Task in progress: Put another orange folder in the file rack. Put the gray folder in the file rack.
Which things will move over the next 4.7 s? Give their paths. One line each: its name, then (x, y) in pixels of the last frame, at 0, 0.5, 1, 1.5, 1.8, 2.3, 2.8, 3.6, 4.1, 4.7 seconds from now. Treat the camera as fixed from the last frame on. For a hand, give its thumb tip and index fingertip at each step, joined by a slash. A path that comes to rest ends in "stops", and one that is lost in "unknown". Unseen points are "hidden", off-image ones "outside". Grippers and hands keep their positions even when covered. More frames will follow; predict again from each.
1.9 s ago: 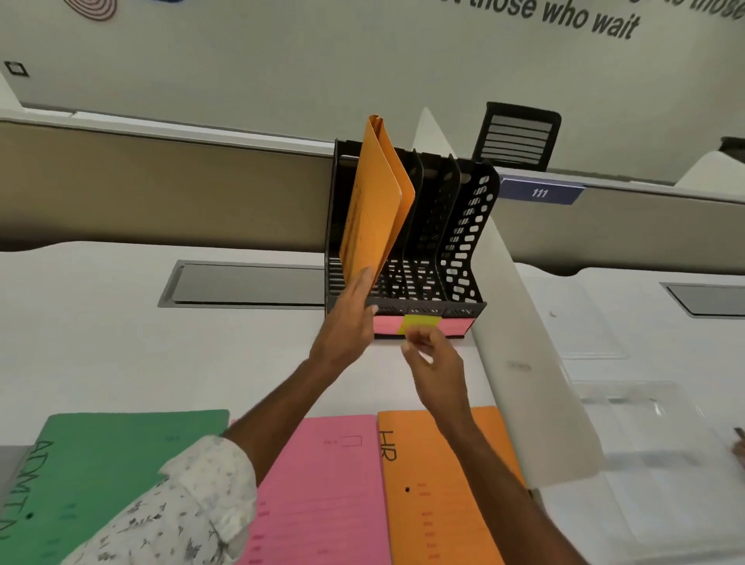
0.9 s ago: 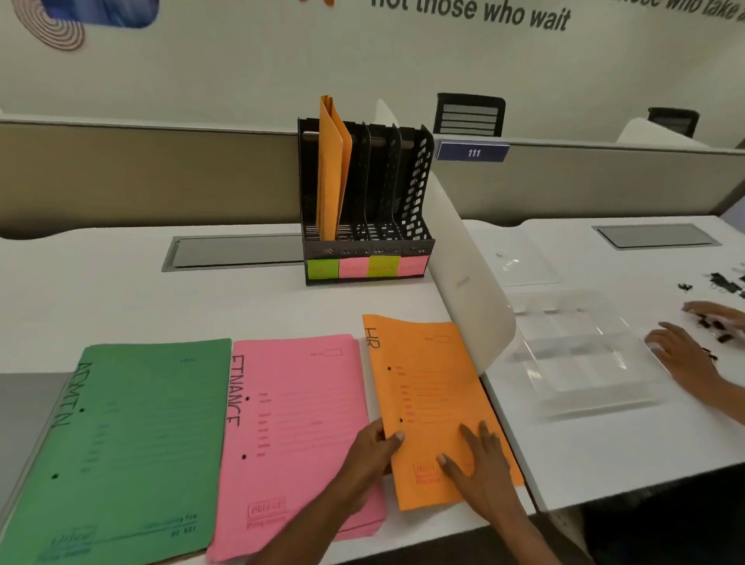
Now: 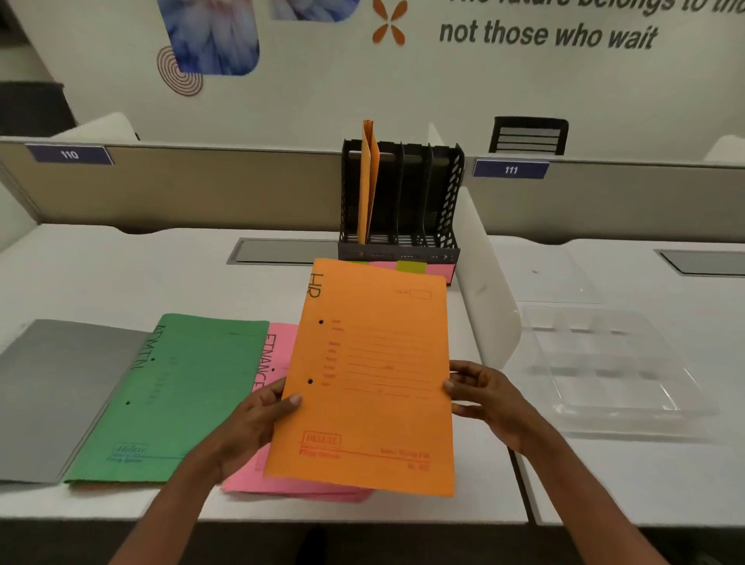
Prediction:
orange folder: (369, 181) (369, 181) (369, 181) (369, 181) (369, 181) (353, 135) (335, 162) (353, 174) stops
orange HR folder: (372, 375) (368, 272) (390, 138) (377, 148) (371, 170) (359, 171) (341, 175) (342, 184) stops
left hand: (305, 395)/(312, 380) (324, 329)/(312, 293) (348, 236)/(353, 200) (346, 215)/(350, 188) (349, 227)/(350, 204) (346, 208)/(341, 182) (324, 201)/(316, 172) (263, 412)/(247, 379) (256, 445)/(245, 415) (81, 438)/(61, 418)
right hand: (444, 382)/(437, 367) (397, 288)/(398, 275) (362, 190)/(373, 180) (352, 177)/(359, 170) (354, 192)/(357, 189) (346, 175)/(359, 166) (331, 182)/(330, 173) (354, 384)/(350, 371) (333, 450)/(342, 413) (160, 428)/(178, 393)

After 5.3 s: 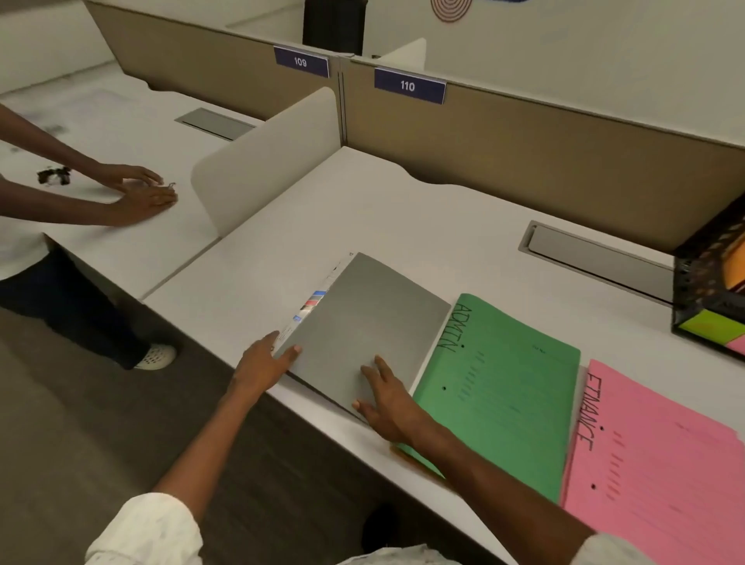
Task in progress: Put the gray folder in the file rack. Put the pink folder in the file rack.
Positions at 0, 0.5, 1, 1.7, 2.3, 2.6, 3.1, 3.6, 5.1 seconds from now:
gray binder folder: (363, 332) (364, 311) (464, 271) (714, 386) outside outside outside outside outside
left hand: (302, 347)/(280, 339) (310, 350)/(298, 318) (401, 356)/(395, 298) (616, 370)/(613, 337) outside outside outside outside (629, 470)/(613, 428)
right hand: (355, 399)/(364, 362) (399, 340)/(404, 337) (500, 301)/(489, 295) outside outside outside outside outside (730, 526)/(734, 483)

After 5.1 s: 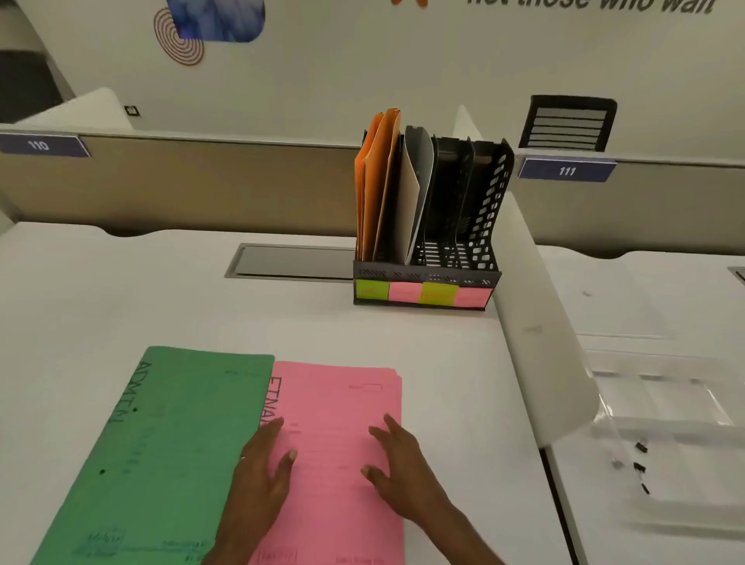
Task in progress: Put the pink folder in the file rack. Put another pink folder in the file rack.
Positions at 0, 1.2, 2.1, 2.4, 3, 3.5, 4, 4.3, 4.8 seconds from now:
pink FINANCE folder: (334, 466) (326, 465) (526, 296) (553, 179) (495, 164) (468, 188) (445, 190) stops
pink FINANCE folder: hidden (309, 440) (309, 440) (309, 440) (309, 440) (309, 440) (309, 440) (309, 440) (331, 481)
left hand: (290, 459)/(277, 425) (237, 494)/(249, 449) (432, 375)/(422, 333) (508, 312)/(506, 261) (460, 259)/(468, 222) (472, 259)/(471, 239) (362, 392)/(353, 356) (275, 491)/(255, 454) (260, 510)/(248, 456)
right hand: (363, 466)/(373, 423) (412, 458)/(418, 434) (567, 336)/(573, 321) (555, 244)/(574, 238) (487, 215)/(501, 210) (479, 254)/(482, 241) (416, 401)/(422, 386) (381, 474)/(391, 454) (374, 485)/(392, 464)

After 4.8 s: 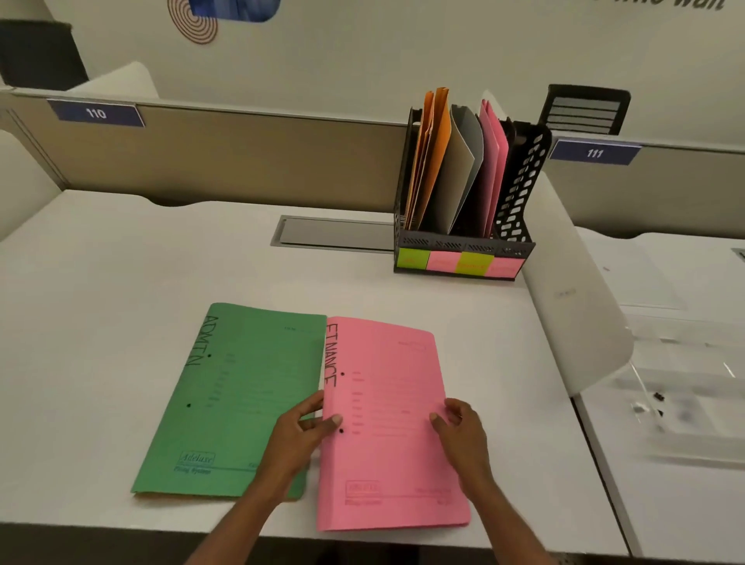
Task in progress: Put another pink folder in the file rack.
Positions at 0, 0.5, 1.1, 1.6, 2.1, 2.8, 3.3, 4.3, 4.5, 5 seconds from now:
pink FINANCE folder: (491, 167) (491, 167) (491, 167) (491, 167) (497, 159) (507, 147) (513, 171) (551, 121) (551, 121) (516, 136)
pink FINANCE folder: (387, 419) (392, 419) (450, 357) (556, 220) (569, 133) (653, 139) (684, 39) (508, 160) (503, 161) (495, 153)
left hand: (344, 429)/(325, 389) (360, 440)/(337, 375) (390, 344)/(382, 294) (561, 328)/(539, 265) (580, 253)/(565, 199) (521, 210)/(502, 182) (509, 243)/(513, 213) (494, 217)/(490, 189) (497, 219)/(495, 190) (482, 219)/(484, 191)
right hand: (432, 418)/(445, 402) (439, 407)/(439, 414) (538, 354)/(532, 332) (609, 225)/(628, 196) (614, 159)/(640, 130) (698, 169)/(728, 139) (711, 94)/(732, 78) (527, 185)/(539, 174) (529, 184)/(549, 176) (498, 194)/(497, 186)

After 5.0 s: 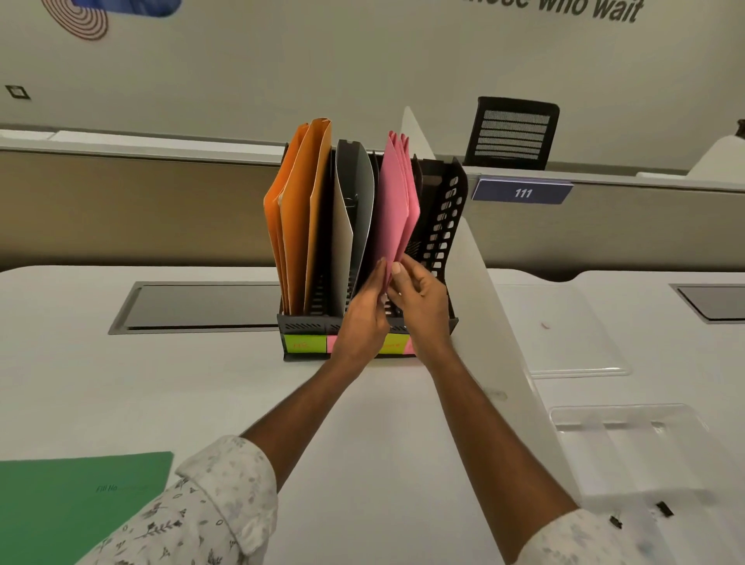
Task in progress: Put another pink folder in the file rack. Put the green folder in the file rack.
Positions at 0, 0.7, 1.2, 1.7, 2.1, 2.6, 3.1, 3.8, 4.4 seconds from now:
pink FINANCE folder: (404, 207) (422, 230) (422, 230) (422, 230) (422, 230) (422, 230) (422, 230) (432, 210) (410, 213)
pink FINANCE folder: (392, 212) (402, 227) (402, 227) (402, 227) (402, 227) (402, 227) (402, 227) (418, 212) (401, 216)
green ADMIN folder: (70, 507) (70, 507) (70, 507) (116, 557) (122, 553) (197, 546) (421, 504) (589, 194) (478, 209)
left hand: (384, 301)/(383, 262) (295, 439)/(288, 395) outside outside outside outside (254, 555)/(255, 476) (475, 297)/(473, 243) (409, 219)/(413, 180)
right hand: (397, 272)/(399, 257) (349, 388)/(363, 356) outside outside outside outside outside/(553, 561) (642, 260)/(640, 244) (500, 246)/(501, 228)

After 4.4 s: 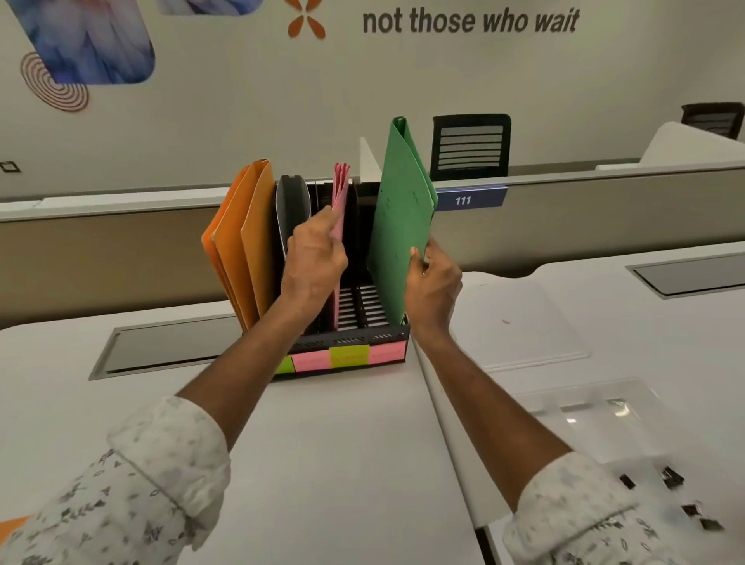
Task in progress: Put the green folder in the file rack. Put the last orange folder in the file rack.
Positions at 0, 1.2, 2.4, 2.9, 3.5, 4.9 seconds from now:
pink FINANCE folder: (343, 233) (328, 239) (325, 246) stops
pink FINANCE folder: (336, 237) (320, 242) (318, 248) stops
green ADMIN folder: (402, 221) (383, 246) (303, 293) stops
orange ADMIN folder: (9, 529) (9, 529) outside outside outside (420, 186)
left hand: (334, 238)/(333, 204) (320, 293)/(315, 252) outside outside outside (377, 321)/(387, 269)
right hand: (419, 251)/(419, 236) (386, 299)/(394, 291) outside outside outside (417, 260)/(435, 246)

